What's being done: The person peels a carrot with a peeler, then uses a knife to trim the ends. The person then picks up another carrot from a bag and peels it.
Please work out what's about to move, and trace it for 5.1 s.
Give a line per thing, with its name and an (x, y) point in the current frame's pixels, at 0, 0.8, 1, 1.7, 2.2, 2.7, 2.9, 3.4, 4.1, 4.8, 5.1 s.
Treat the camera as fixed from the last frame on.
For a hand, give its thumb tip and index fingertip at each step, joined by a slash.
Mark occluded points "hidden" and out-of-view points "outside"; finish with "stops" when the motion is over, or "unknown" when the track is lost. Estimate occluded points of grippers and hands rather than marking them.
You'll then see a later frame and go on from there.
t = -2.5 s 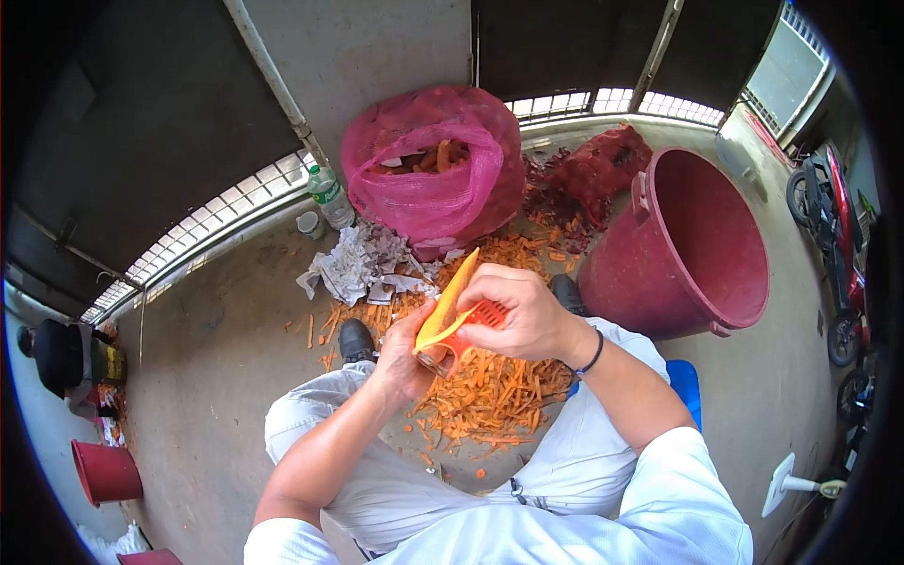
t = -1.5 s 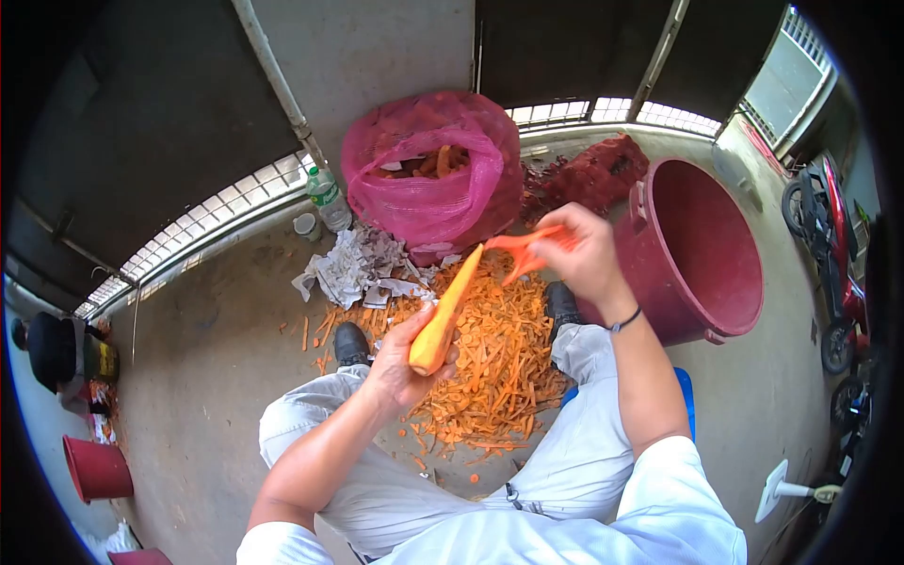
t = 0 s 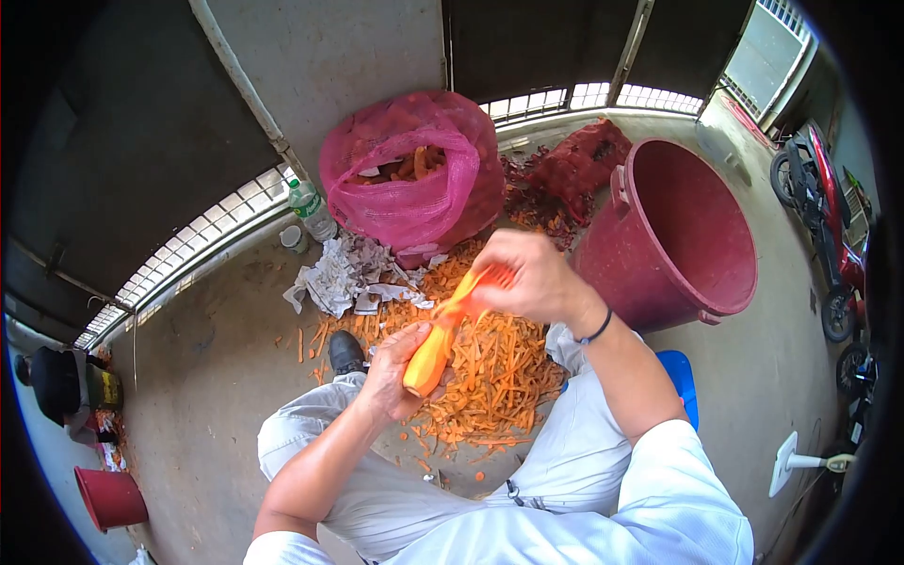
large carrot: (438, 339) (452, 334) (452, 335) (452, 323) (426, 329) (457, 348) (475, 363) (460, 370) (434, 345) (443, 343) (456, 347)
orange Y-shaped peeler: (473, 291) (508, 252) (552, 221) (554, 233) (589, 354) outside (579, 377) (559, 283) (699, 452) (639, 460) (639, 460)
red-handled knife: hidden hidden hidden hidden hidden (668, 399) (668, 399) (668, 399) (668, 399) (668, 369) (638, 357)
left hand: (421, 323)/(441, 329) (432, 329)/(444, 320) (437, 337)/(448, 329) (448, 338)/(443, 313) (407, 325)/(415, 316) (431, 348)/(451, 326) (456, 360)/(474, 339) (440, 366)/(458, 346) (419, 351)/(435, 328) (440, 371)/(437, 341) (450, 371)/(450, 347)
right hand: (482, 291)/(483, 273) (514, 249)/(518, 236) (557, 216)/(560, 204) (555, 224)/(559, 216) (631, 276)/(639, 267) (690, 369)/(702, 360) (567, 357)/(591, 330) (572, 258)/(589, 239) (656, 414)/(664, 413) (663, 376)/(669, 365) (643, 351)/(642, 329)

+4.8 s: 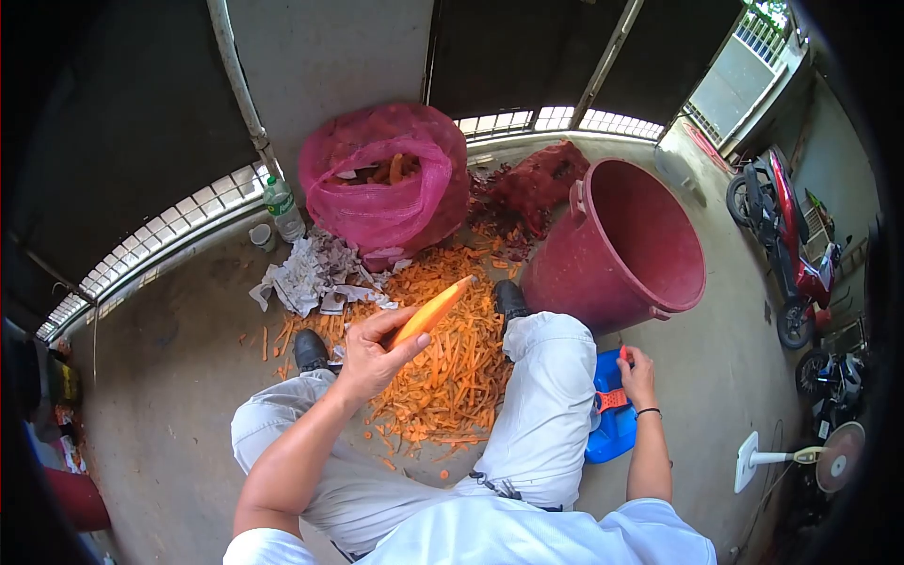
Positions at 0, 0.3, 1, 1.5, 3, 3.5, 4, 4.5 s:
large carrot: (428, 315) (438, 321) (436, 321) (436, 331) (414, 299) (419, 302) (425, 311) (429, 316)
red-handled knife: (623, 353) (598, 310) (485, 309) (516, 279) (428, 343) (428, 334) (451, 329) (437, 331)
left hand: (425, 340)/(421, 315) (433, 342)/(431, 322) (427, 344)/(427, 323) (436, 353)/(430, 322) (383, 307)/(407, 322) (384, 311)/(414, 322) (390, 309)/(414, 324) (391, 314)/(413, 328)
right hand: (618, 366)/(623, 356) (600, 325)/(598, 307) (502, 329)/(494, 301) (490, 323)/(494, 284) (444, 351)/(449, 338) (441, 345)/(447, 331) (464, 341)/(449, 335) (451, 348)/(446, 329)

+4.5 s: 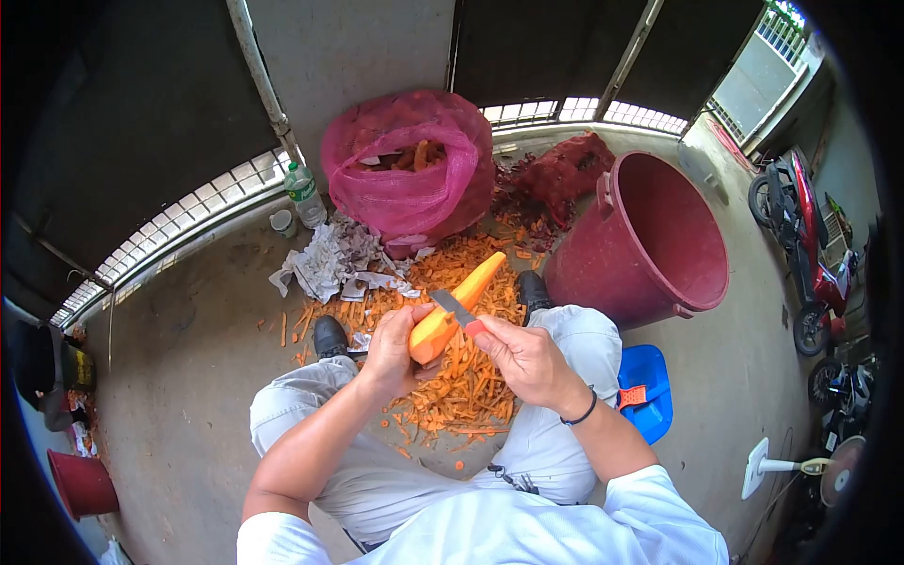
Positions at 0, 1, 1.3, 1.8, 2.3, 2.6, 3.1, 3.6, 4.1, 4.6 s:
large carrot: (456, 307) (467, 307) (467, 305) (454, 292) (453, 291) (448, 288) (455, 292) (430, 280) (476, 320) (469, 304)
red-handled knife: (470, 323) (481, 337) (473, 332) (483, 326) (461, 341) (472, 333) (470, 335) (523, 308) (537, 269) (539, 261)
left hand: (418, 304)/(440, 318) (419, 301)/(444, 319) (427, 308)/(449, 320) (418, 296)/(443, 306) (415, 298)/(442, 307) (408, 297)/(437, 307) (422, 303)/(450, 309) (397, 284)/(431, 297) (452, 310)/(471, 334) (442, 306)/(471, 321)
right hand: (480, 341)/(475, 320) (492, 355)/(485, 336) (482, 353)/(474, 335) (492, 345)/(491, 313) (480, 358)/(470, 327) (488, 349)/(480, 320) (490, 349)/(483, 321) (522, 309)/(509, 304) (520, 266)/(519, 255) (521, 271)/(531, 256)

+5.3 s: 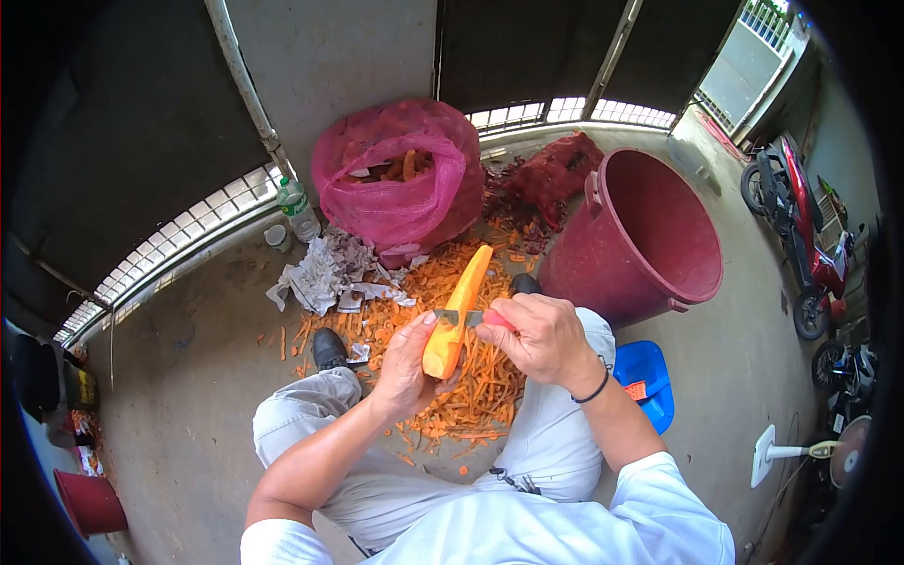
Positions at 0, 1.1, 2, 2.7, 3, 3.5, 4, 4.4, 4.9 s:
large carrot: (458, 311) (458, 313) (456, 312) (458, 318) (453, 318) (462, 332) (419, 313) (425, 337) (431, 340)
red-handled knife: (486, 318) (480, 336) (504, 294) (489, 300) (483, 314) (512, 257) (479, 325) (471, 306) (466, 305)
left hand: (428, 313)/(449, 324) (430, 315)/(451, 325) (428, 313)/(449, 322) (433, 317)/(451, 327) (435, 316)/(451, 329) (435, 319)/(451, 332) (420, 302)/(415, 289) (441, 321)/(441, 309) (447, 326)/(445, 313)
right hand: (483, 336)/(500, 320) (477, 355)/(495, 344) (493, 316)/(512, 307) (473, 301)/(501, 285) (452, 345)/(467, 301) (485, 287)/(492, 256) (458, 332)/(454, 338) (482, 315)/(484, 294) (474, 320)/(484, 298)

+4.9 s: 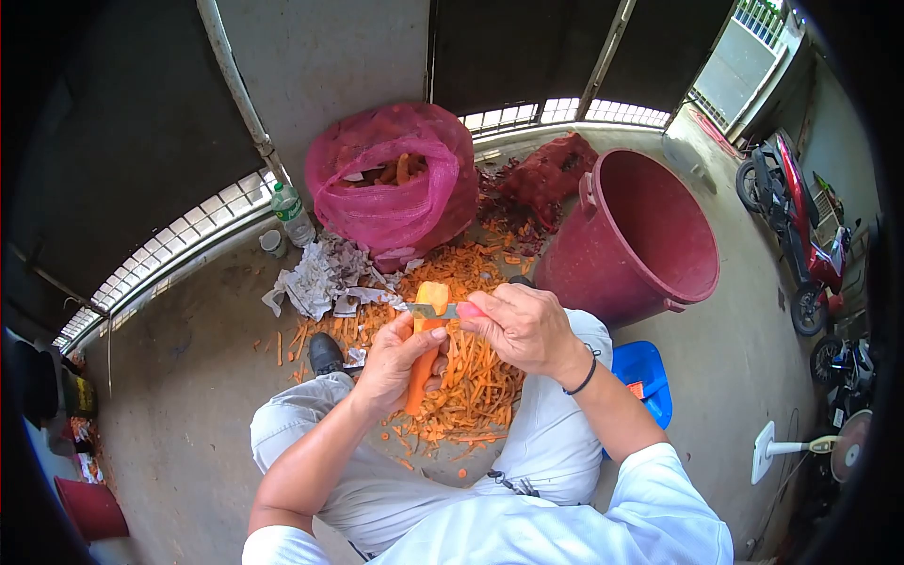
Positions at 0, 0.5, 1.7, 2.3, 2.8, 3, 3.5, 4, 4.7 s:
large carrot: (425, 346) (436, 347) (432, 345) (427, 335) (426, 331) (418, 335) (430, 347) (436, 350) (442, 356)
red-handled knife: (459, 311) (491, 281) (503, 281) (464, 328) (473, 318) (496, 298) (496, 313) (478, 334) (507, 326)
left hand: (441, 332)/(439, 319) (450, 346)/(451, 323) (450, 339)/(450, 312) (449, 341)/(423, 324) (449, 338)/(420, 314) (443, 343)/(411, 315) (419, 325)/(440, 311) (428, 351)/(438, 323) (451, 376)/(450, 336)
right hand: (467, 326)/(478, 303) (494, 290)/(504, 286) (506, 293)/(506, 283) (471, 346)/(482, 331) (486, 337)/(493, 324) (503, 316)/(503, 305) (503, 329)/(504, 306) (487, 354)/(495, 329) (515, 339)/(512, 325)

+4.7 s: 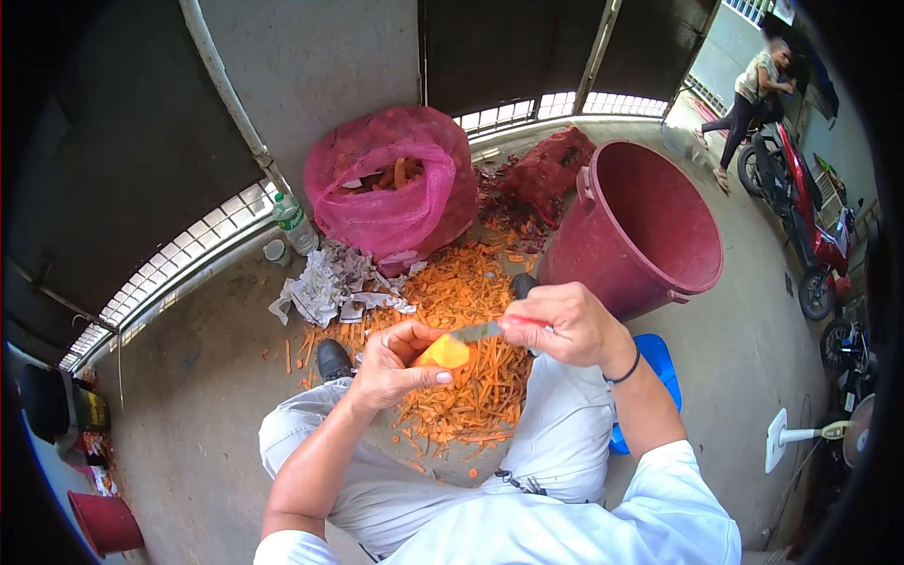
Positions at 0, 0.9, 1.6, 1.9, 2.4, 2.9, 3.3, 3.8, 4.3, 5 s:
large carrot: (439, 359) (427, 345) (426, 347) (425, 345) (435, 347) (432, 348) (422, 340) (442, 352) (453, 310) (442, 308)
red-handled knife: (501, 326) (466, 317) (481, 304) (484, 284) (480, 297) (477, 320) (499, 270) (469, 288) (506, 272) (479, 294)
left hand: (448, 378)/(447, 338) (413, 328)/(433, 304) (408, 330)/(431, 310) (411, 325)/(433, 307) (430, 334)/(441, 313) (427, 337)/(436, 308) (406, 312)/(426, 299) (456, 351)/(444, 302) (458, 341)/(456, 331) (448, 337)/(444, 324)
right hand: (510, 339)/(507, 325) (474, 332)/(478, 310) (483, 319)/(487, 303) (486, 297)/(492, 292) (485, 310)/(488, 302) (485, 328)/(488, 318) (506, 283)/(500, 274) (453, 320)/(454, 291) (486, 272)/(488, 262) (476, 305)/(493, 301)

